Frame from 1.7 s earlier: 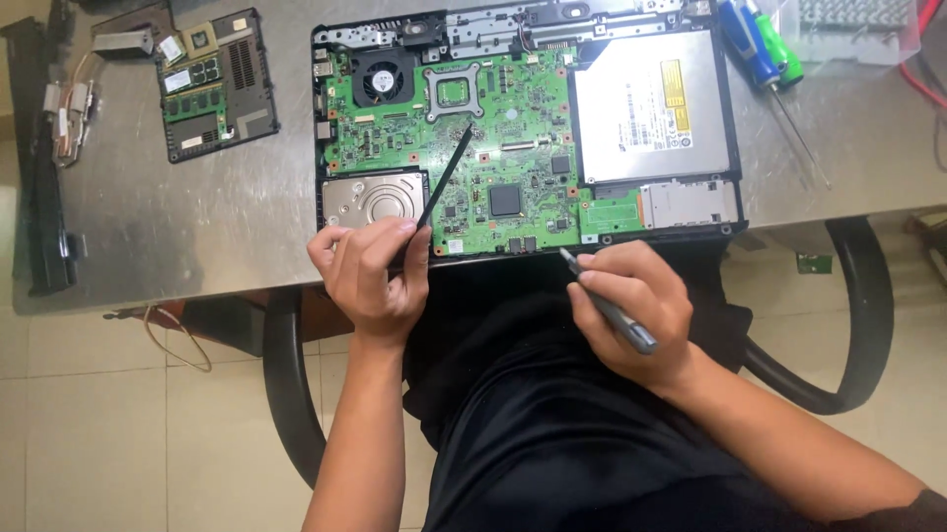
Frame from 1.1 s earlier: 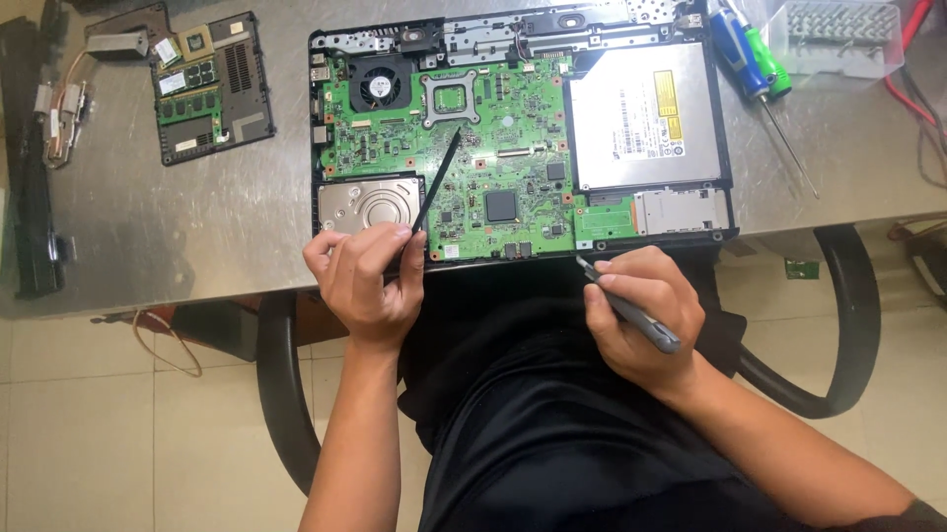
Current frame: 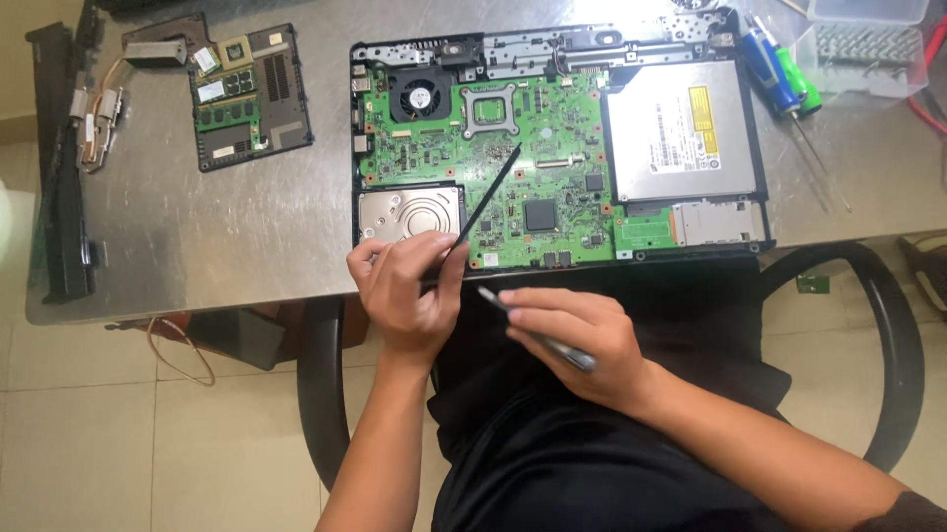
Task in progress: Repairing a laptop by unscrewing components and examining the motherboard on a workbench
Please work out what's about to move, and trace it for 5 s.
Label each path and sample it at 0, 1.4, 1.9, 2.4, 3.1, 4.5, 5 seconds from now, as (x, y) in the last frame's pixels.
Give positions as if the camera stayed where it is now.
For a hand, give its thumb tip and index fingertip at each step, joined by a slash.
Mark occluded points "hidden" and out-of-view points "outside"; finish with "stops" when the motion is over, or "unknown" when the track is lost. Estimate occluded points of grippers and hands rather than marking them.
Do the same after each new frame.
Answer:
gray-handled screwdriver: (540, 331) (671, 241) (676, 236) (671, 228) (673, 233) (598, 235) (604, 233)
thin black plastic strip: (485, 201) (545, 274) (549, 271) (568, 271) (573, 269) (506, 275) hidden
left hand: (468, 242)/(448, 240) (508, 277)/(509, 255) (504, 273)/(510, 261) (532, 274)/(541, 262) (538, 270)/(549, 256) (486, 280)/(486, 272) (485, 280)/(495, 275)
right hand: (514, 325)/(512, 320) (607, 273)/(620, 269) (606, 268)/(619, 258) (612, 267)/(619, 269) (622, 266)/(627, 252) (540, 283)/(530, 283) (553, 286)/(535, 275)

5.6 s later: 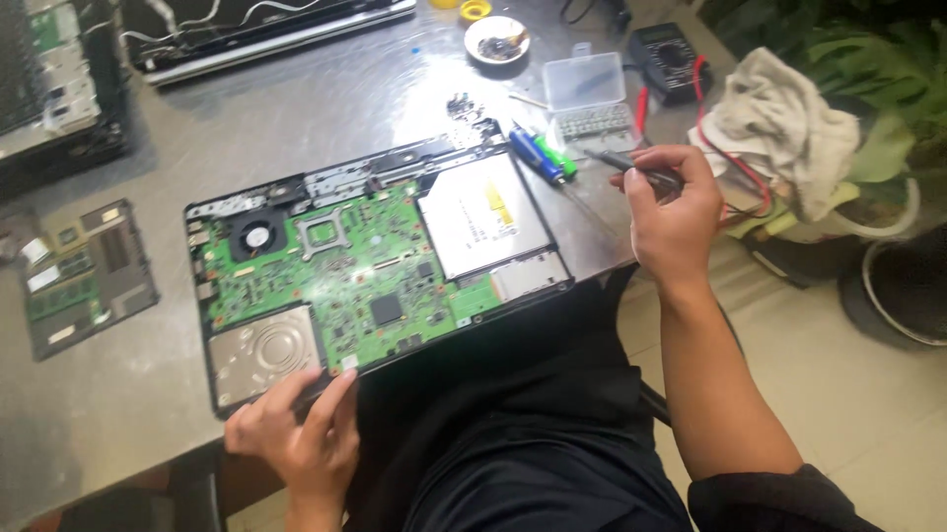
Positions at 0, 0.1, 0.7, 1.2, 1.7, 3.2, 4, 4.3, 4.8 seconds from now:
gray-handled screwdriver: (636, 170) (643, 169) (629, 185) stops
left hand: (350, 378)/(350, 374) (350, 377)/(348, 373) (338, 388)/(306, 383) (182, 344)/(144, 319) (140, 337)/(146, 321) (194, 376)/(164, 359) (204, 378)/(177, 358) (246, 366)/(190, 347) (247, 366)/(206, 341)
right hand: (635, 170)/(642, 166) (642, 172)/(651, 171) (632, 186)/(634, 184) (517, 270)/(522, 231) (521, 256)/(527, 215) (521, 252)/(519, 232) (518, 248)/(519, 234) (521, 252)/(519, 235) (515, 261)/(516, 244)

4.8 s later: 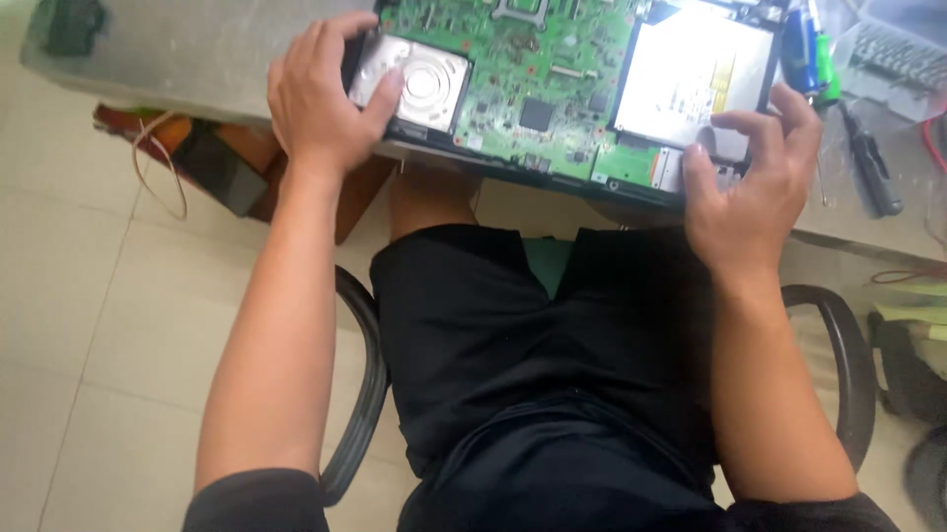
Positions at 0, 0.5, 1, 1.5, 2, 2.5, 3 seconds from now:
open laptop base with green motherboard: (565, 62) (566, 70) (567, 59) (570, 49) (571, 59) (576, 28) (576, 28)
left hand: (395, 75)/(374, 26) (385, 70)/(373, 28) (391, 74)/(364, 19) (391, 106)/(358, 46) (409, 143)/(352, 70) (390, 139)/(351, 79) (373, 140)/(333, 96)
right hand: (700, 146)/(716, 129) (701, 150)/(713, 135) (700, 154)/(711, 136) (687, 154)/(712, 128) (689, 159)/(714, 134) (703, 153)/(726, 121) (743, 129)/(752, 109)

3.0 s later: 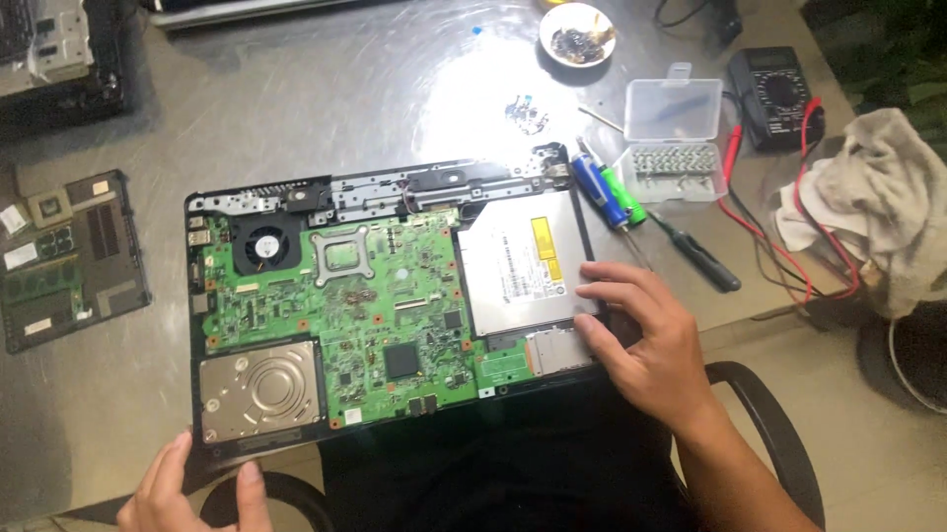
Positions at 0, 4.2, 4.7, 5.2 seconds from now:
Dell laptop screen with cables: hidden outside outside (208, 73)
left hand: (245, 460)/(180, 440) outside outside outside

